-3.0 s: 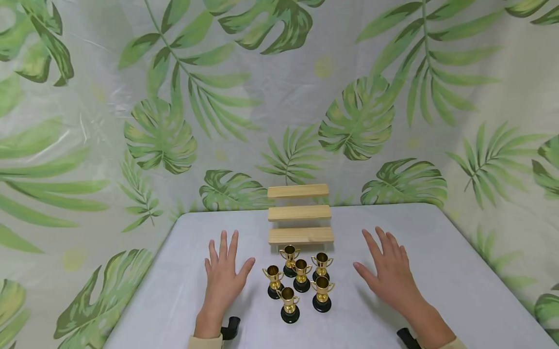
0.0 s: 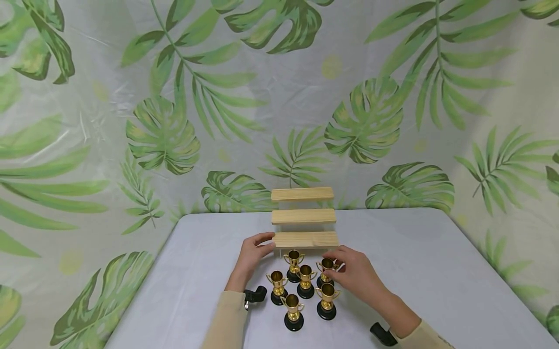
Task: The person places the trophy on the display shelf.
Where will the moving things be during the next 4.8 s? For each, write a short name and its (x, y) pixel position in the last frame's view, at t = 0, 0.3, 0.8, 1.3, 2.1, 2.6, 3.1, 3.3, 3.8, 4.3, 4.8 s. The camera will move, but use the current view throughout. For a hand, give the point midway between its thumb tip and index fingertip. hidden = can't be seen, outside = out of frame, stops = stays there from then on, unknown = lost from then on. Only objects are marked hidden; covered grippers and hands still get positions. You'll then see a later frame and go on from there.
small gold trophy with black base: (327, 272) (327, 272) (328, 271) (328, 267) (328, 250) (327, 237) (321, 225) (317, 218) (310, 204) (304, 195) (300, 187)
right hand: (326, 264) (326, 264) (327, 262) (329, 257) (328, 241) (326, 229) (321, 216) (317, 210) (310, 196) (304, 187) (300, 177)

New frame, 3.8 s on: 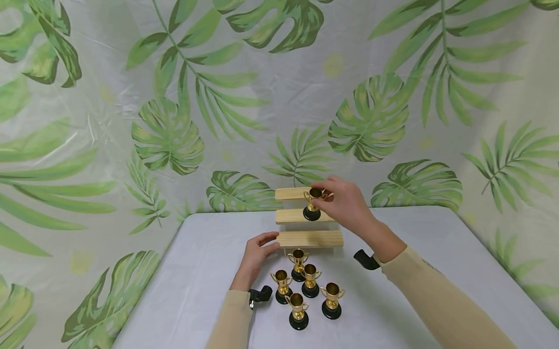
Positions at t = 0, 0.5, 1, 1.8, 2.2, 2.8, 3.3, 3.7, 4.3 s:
small gold trophy with black base: (314, 204) (307, 194) (303, 186) (295, 182) (292, 182) stops
right hand: (314, 195) (307, 186) (304, 177) (297, 173) (293, 174) (291, 173) stops

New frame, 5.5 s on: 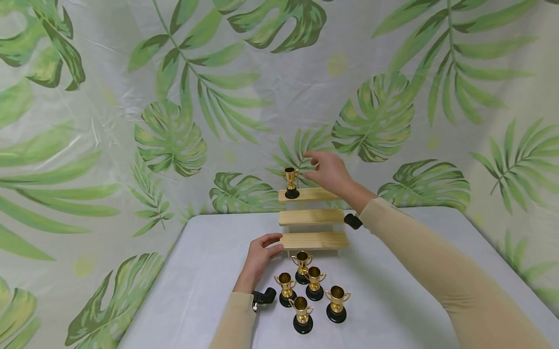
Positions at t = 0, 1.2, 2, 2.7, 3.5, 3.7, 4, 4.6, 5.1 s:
right hand: (306, 166) (319, 205) (331, 235) (329, 263) (333, 283) (335, 285) (336, 290) stops

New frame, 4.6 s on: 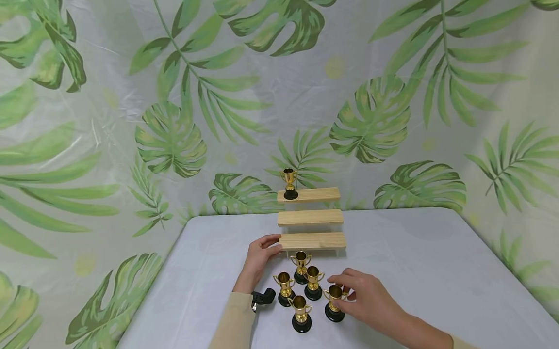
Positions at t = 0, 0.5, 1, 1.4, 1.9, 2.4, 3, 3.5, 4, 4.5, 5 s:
small gold trophy with black base: (335, 302) (335, 302) (335, 302) (335, 302) (336, 300) (338, 293) (339, 283) (338, 273) (336, 263) (334, 250) (326, 233)
right hand: (332, 291) (333, 291) (332, 292) (332, 294) (333, 292) (336, 285) (338, 275) (337, 265) (336, 256) (333, 244) (325, 228)

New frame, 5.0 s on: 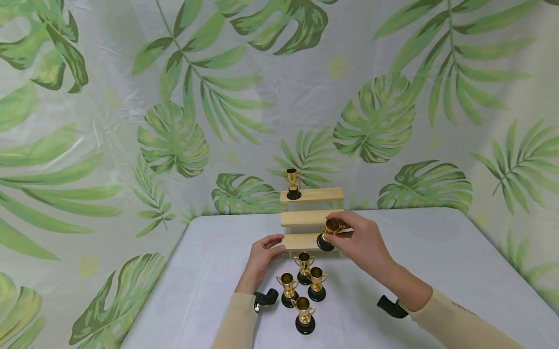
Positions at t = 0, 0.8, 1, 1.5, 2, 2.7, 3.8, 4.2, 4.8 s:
small gold trophy with black base: (329, 235) (325, 220) (325, 216) (325, 207) (322, 197) (321, 186) (317, 180) stops
right hand: (329, 229) (325, 215) (326, 210) (325, 202) (323, 191) (321, 180) (314, 173) stops

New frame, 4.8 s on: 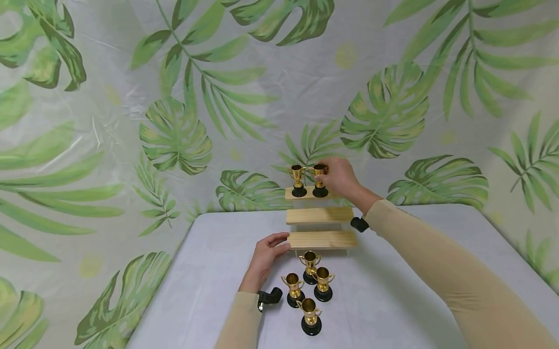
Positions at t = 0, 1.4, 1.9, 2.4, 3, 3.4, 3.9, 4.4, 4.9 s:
right hand: (318, 171) (317, 168) (327, 165) (342, 170) (342, 192) (339, 211) (330, 243) (327, 265) (322, 272)

